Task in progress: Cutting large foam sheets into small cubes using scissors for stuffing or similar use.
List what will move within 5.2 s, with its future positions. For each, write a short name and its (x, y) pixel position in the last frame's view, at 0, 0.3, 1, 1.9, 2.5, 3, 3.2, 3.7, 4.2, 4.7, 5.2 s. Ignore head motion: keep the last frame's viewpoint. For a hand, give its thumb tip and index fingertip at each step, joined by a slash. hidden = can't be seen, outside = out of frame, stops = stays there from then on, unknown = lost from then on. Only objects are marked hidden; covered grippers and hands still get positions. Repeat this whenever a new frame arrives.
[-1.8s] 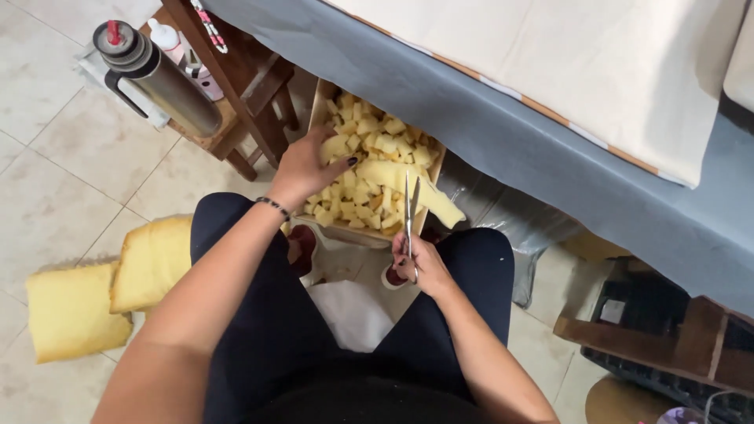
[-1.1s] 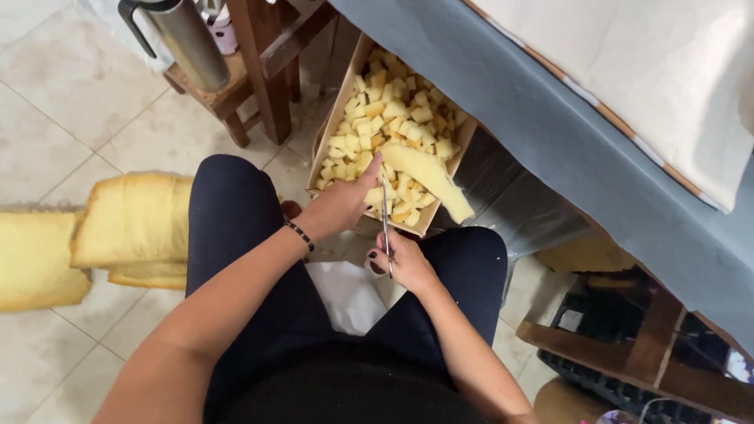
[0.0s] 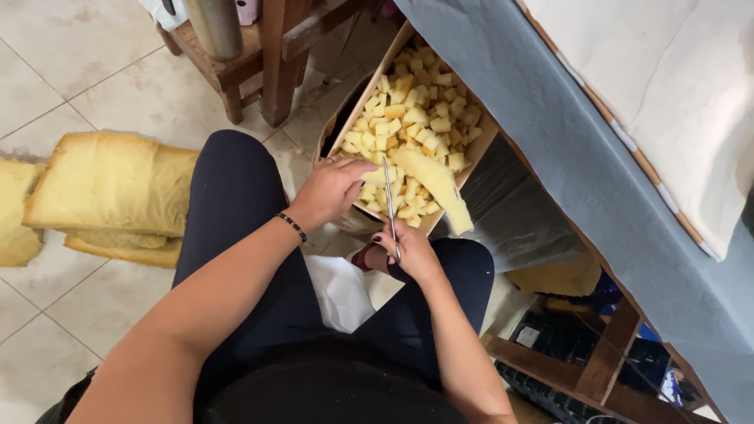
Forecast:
metal scissors: (391, 212) (394, 198) (399, 191) (404, 194) (416, 205) (423, 202) (426, 209) (402, 200) (392, 203) (392, 200) (380, 202)
left hand: (363, 184)/(378, 167) (356, 170)/(370, 156) (380, 171)/(379, 153) (377, 174)/(377, 155) (366, 171)/(375, 146) (371, 179)/(381, 158) (375, 174)/(382, 152) (371, 181)/(378, 161) (372, 176)/(375, 162) (361, 170)/(365, 156) (364, 173)/(362, 160)
right hand: (375, 235)/(385, 243) (381, 220)/(390, 229) (387, 218)/(401, 223) (393, 220)/(403, 227) (406, 237)/(418, 228) (417, 235)/(427, 222) (421, 243)/(432, 230) (392, 225)/(397, 230) (380, 227)/(384, 231) (381, 223)/(387, 233) (371, 226)/(377, 232)

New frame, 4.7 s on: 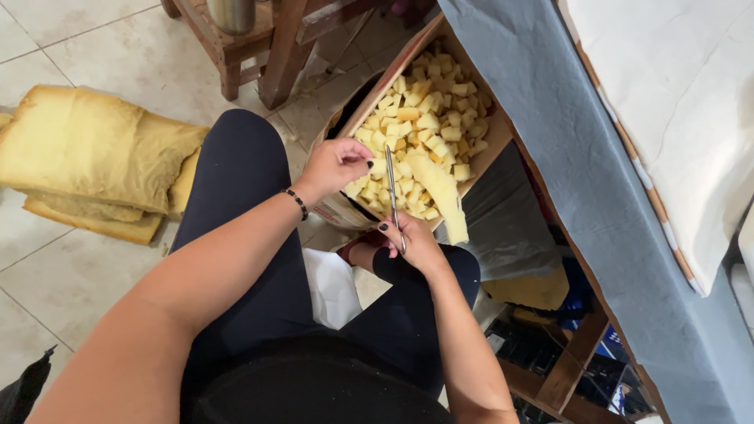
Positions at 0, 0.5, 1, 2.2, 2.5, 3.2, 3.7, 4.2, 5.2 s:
metal scissors: (394, 201) (382, 202) (444, 240) (408, 270) (396, 265) (401, 254) (404, 241) (404, 248) (407, 234)
long curved yellow foam strip: (443, 191) (443, 191) (443, 191) (384, 165) (395, 170) (402, 165) (406, 182) (404, 196) (397, 230)
left hand: (367, 168)/(373, 154) (369, 171)/(368, 157) (381, 165)/(384, 160) (388, 185)/(391, 168) (392, 197)/(395, 182) (393, 192)/(393, 173) (396, 208)/(397, 187) (394, 192)/(389, 180) (399, 212)/(399, 198)
right hand: (381, 223)/(385, 234) (370, 225)/(374, 231) (419, 257)/(421, 248) (385, 295)/(392, 279) (374, 287)/(382, 279) (380, 284)/(391, 288) (381, 270)/(396, 275) (379, 275)/(393, 277) (385, 260)/(399, 262)

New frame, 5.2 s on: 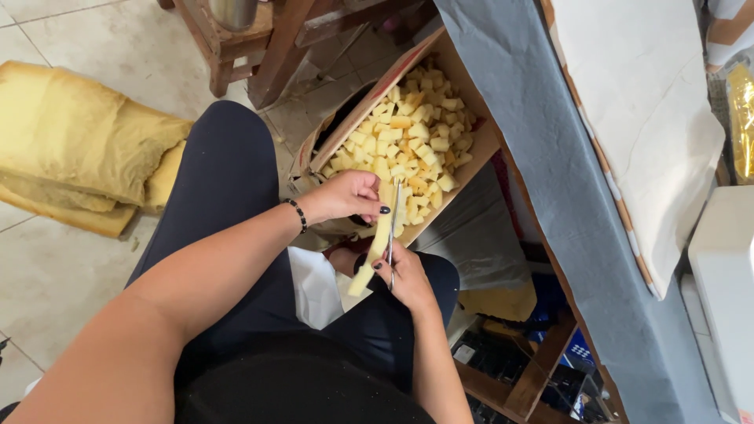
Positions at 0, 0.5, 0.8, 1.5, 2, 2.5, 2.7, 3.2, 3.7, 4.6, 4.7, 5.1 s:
metal scissors: (392, 233) (395, 221) (425, 238) (459, 223) (408, 230) (412, 216) (410, 220) (409, 210) (407, 209) (402, 202) (404, 198) (427, 172)
long curved yellow foam strip: (382, 230) (377, 228) (387, 191) (395, 214) (399, 179) (391, 166) (392, 155) (390, 172) (394, 176) (389, 171) (391, 166) (400, 144)
left hand: (385, 211)/(385, 198) (402, 224)/(401, 224) (387, 207)/(385, 195) (376, 211)/(398, 199) (376, 175)/(393, 165) (365, 162)/(382, 155) (365, 157)/(381, 146) (371, 173)/(387, 164) (375, 180)/(394, 172) (375, 177)/(396, 165) (378, 172)/(397, 161) (389, 151)/(399, 135)
right hand: (370, 257)/(382, 260) (377, 244)/(378, 260) (422, 265)/(390, 260) (436, 223)/(432, 216) (393, 251)/(385, 249) (398, 232)/(396, 242) (398, 238)/(394, 247) (394, 229)/(395, 239) (392, 226)/(390, 235) (387, 224)/(390, 229) (391, 218)/(393, 224) (415, 191)/(413, 197)

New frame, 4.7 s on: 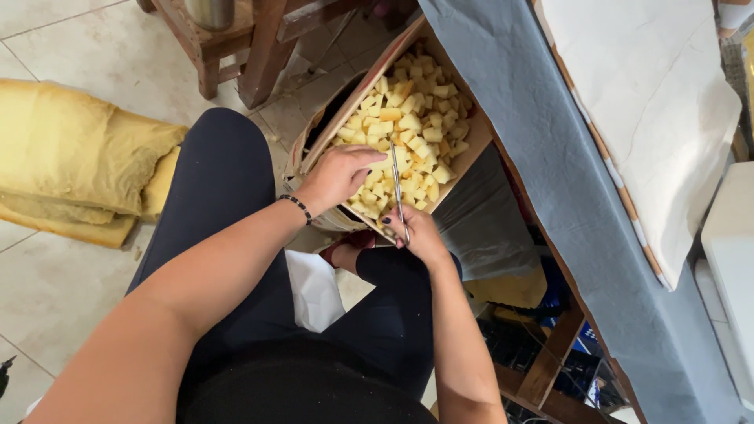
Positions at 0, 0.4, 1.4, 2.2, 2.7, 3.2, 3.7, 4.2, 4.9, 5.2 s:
metal scissors: (398, 194) (420, 166) (438, 205) (407, 199) (409, 198) (401, 193) (396, 200) (399, 198) (395, 200) (445, 242)
long curved yellow foam strip: (381, 163) (388, 138) (386, 162) (381, 168) (375, 158) (376, 165) (373, 161) (374, 153) (371, 155) hidden
left hand: (368, 169)/(387, 156) (378, 147)/(387, 129) (380, 161)/(389, 147) (387, 186)/(395, 149) (378, 163)/(384, 149) (376, 173)/(388, 159) (380, 170)/(389, 154) (374, 164)/(377, 141) (377, 163)/(373, 146) (377, 167)/(387, 152)
right hand: (386, 216)/(388, 222) (409, 186)/(407, 192) (415, 227)/(421, 215) (390, 227)/(400, 235) (399, 221)/(400, 226) (389, 218)/(392, 224) (383, 223)/(382, 226) (390, 223)/(388, 226) (387, 227)/(390, 235) (441, 265)/(424, 271)

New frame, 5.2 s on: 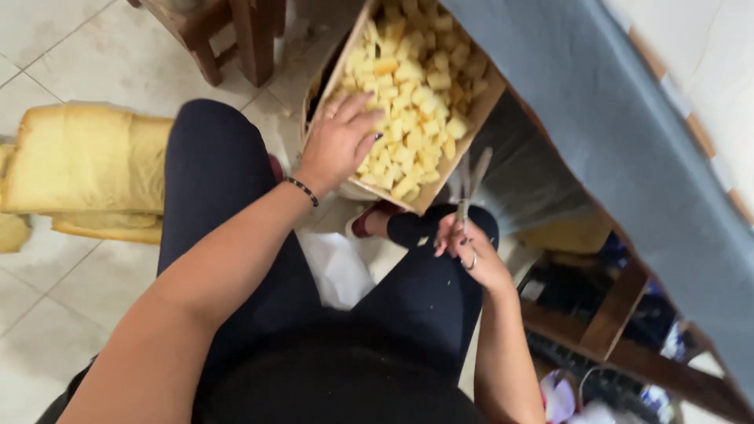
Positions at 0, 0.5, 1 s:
metal scissors: (464, 207) (487, 232) (506, 238)
left hand: (376, 134)/(384, 114) (364, 142)/(370, 118) (424, 328)/(442, 334)
right hand: (460, 235)/(446, 240) (460, 237)/(458, 241) (466, 249)/(472, 249)

